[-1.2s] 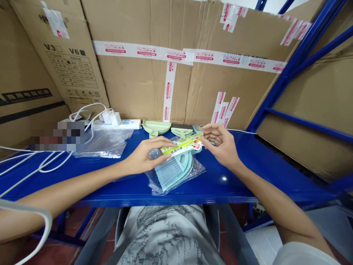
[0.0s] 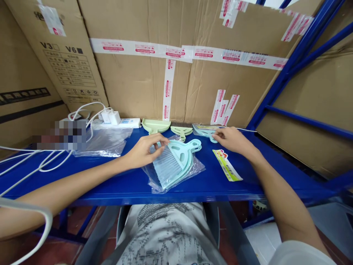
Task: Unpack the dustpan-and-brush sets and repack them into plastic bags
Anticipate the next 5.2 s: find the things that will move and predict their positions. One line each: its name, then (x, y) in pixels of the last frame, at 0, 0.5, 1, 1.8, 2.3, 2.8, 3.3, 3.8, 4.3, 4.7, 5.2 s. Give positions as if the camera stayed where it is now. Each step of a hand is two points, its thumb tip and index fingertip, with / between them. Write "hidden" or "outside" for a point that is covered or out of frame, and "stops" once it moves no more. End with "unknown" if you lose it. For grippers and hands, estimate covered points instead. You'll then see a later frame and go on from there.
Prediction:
clear plastic bag: (174, 166) (174, 166) (166, 168) (166, 168) (163, 148) (160, 140) (168, 139) (170, 138) (172, 137) (170, 133) (175, 100)
light blue hand brushes: (174, 161) (173, 161) (171, 163) (173, 161) (173, 144) (171, 137) (172, 137) (173, 137) (177, 139) (172, 140) (175, 141)
light blue dustpan: (178, 165) (176, 165) (172, 166) (174, 164) (169, 146) (167, 138) (171, 137) (173, 137) (175, 137) stops
light blue dustpan: (180, 167) (178, 167) (175, 168) (176, 166) (169, 145) (168, 137) (172, 137) (174, 137) (175, 136) (172, 138) (175, 138)
left hand: (164, 147)/(169, 145) (165, 149)/(166, 143) (164, 149)/(166, 143) (166, 151)/(164, 140) (164, 143)/(163, 129) (163, 142)/(161, 132) (164, 143)/(161, 130) (164, 140)/(161, 126) (158, 125)/(161, 128) (152, 119)/(158, 118) (167, 148)/(167, 127)
right hand: (209, 138)/(215, 143) (195, 141)/(199, 138) (196, 147)/(200, 160) (188, 153)/(198, 159) (186, 127)/(192, 132) (185, 139)/(188, 130) (184, 132)/(190, 132) (183, 127)/(190, 128) (184, 126)/(191, 126) (185, 120)/(190, 121) (206, 93)/(208, 94)

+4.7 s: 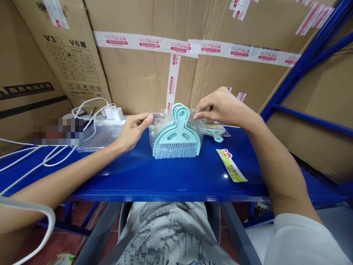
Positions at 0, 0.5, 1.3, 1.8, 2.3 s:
clear plastic bag: (176, 131) (184, 96) (201, 100) (173, 99) (166, 99)
light blue hand brushes: (177, 138) (179, 139) (178, 154) (175, 154) (175, 154)
light blue dustpan: (177, 137) (179, 138) (181, 155) (178, 155) (178, 155)
light blue dustpan: (177, 136) (179, 136) (182, 156) stops
left hand: (156, 116)/(162, 115) (171, 146)/(171, 125) (172, 145)/(170, 133) (154, 118)/(153, 121) (154, 117)/(150, 116)
right hand: (190, 117)/(196, 119) (215, 89)/(216, 91) (214, 88)/(213, 70) (192, 88)/(197, 76) (187, 93)/(192, 82)

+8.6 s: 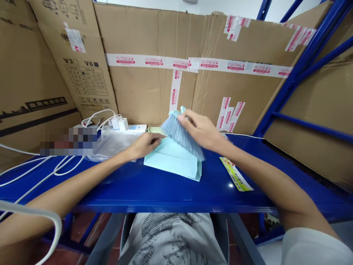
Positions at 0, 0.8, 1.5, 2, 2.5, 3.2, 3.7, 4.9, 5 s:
light blue hand brushes: (181, 133) (182, 162) (181, 145) (180, 152) (209, 108) (202, 107) (202, 108) (205, 100) (201, 104)
light blue dustpan: (173, 156) (154, 116) (166, 152) (173, 163) (183, 177) (203, 189) (200, 186) (162, 126) (161, 128)
light blue dustpan: (178, 162) (178, 162) (178, 162) (179, 167) (183, 179) (190, 175) (192, 182) (162, 129) (161, 130)
left hand: (160, 141)/(163, 140) (135, 124)/(144, 121) (166, 135)/(170, 141) (167, 146)/(173, 146) (168, 155)/(176, 154) (170, 175)/(180, 166) (170, 171)/(181, 161) (159, 133)/(155, 133) (159, 134)/(157, 133)
right hand: (179, 116)/(182, 124) (171, 156)/(181, 155) (172, 133)/(178, 133) (169, 139)/(175, 144) (214, 76)/(199, 103) (194, 99)/(205, 110) (193, 104)/(206, 110) (198, 106)/(205, 108) (197, 111)/(202, 111)

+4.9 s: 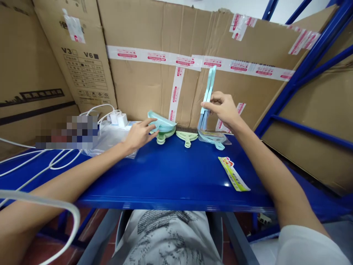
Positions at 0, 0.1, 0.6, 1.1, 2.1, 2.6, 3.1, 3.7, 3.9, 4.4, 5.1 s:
light blue hand brushes: (207, 99) (203, 104) (186, 130) (185, 131) (185, 131) (188, 132) stops
light blue dustpan-and-brush set: (212, 138) (212, 138) (212, 138) (212, 138) (212, 138) (212, 138) (212, 138) (211, 138) (210, 138) (219, 132) (201, 141)
clear plastic bag: (215, 138) (215, 138) (215, 138) (215, 138) (215, 138) (215, 138) (215, 138) (214, 137) (213, 137) (218, 132) (201, 145)
left hand: (159, 130)/(155, 131) (159, 131)/(157, 131) (165, 142)/(163, 135) (163, 143)/(162, 135) (164, 141)/(163, 133) (163, 139)/(166, 136) (161, 139)/(164, 137) (162, 140)/(163, 138) (162, 140)/(163, 138) (162, 139)/(164, 138) (163, 146)/(176, 145)
right hand: (200, 105)/(207, 107) (198, 110)/(204, 111) (197, 133)/(194, 132) (189, 132)/(186, 129) (191, 139)/(185, 132) (209, 134)/(207, 134) (192, 151)/(188, 146) (208, 135)/(208, 133) (208, 142)/(214, 134) (232, 134)/(229, 128) (215, 138)/(208, 130)

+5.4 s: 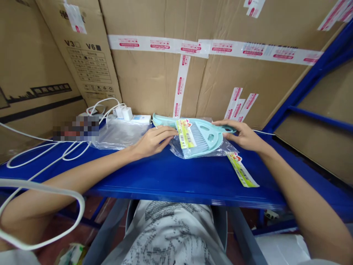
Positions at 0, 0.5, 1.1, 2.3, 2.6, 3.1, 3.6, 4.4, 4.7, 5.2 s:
light blue dustpan-and-brush set: (202, 138) (195, 144) (193, 157) (193, 167) stops
clear plastic bag: (202, 141) (193, 149) (191, 164) (194, 140) (160, 130) (124, 137) (124, 138) (123, 139) (126, 137) (126, 137)
yellow-green paper label: (186, 133) (184, 140) (181, 149) (182, 163) (182, 163) (182, 163) (182, 163) (182, 163) (186, 158) (243, 142)
left hand: (171, 138)/(180, 136) (171, 138)/(179, 138) (169, 149)/(178, 151) (167, 119)/(179, 120) (150, 124)/(150, 114) (128, 122)/(119, 115) (141, 140)/(132, 129) (135, 149)/(138, 132) unknown
right hand: (219, 134)/(211, 125) (212, 142)/(203, 133) (204, 139)/(208, 146) (219, 131)/(213, 121) (207, 145)/(199, 126) (203, 146)/(195, 135) (202, 148)/(195, 146) (193, 179)/(177, 165) (195, 165)/(184, 163) (254, 143)/(248, 139)

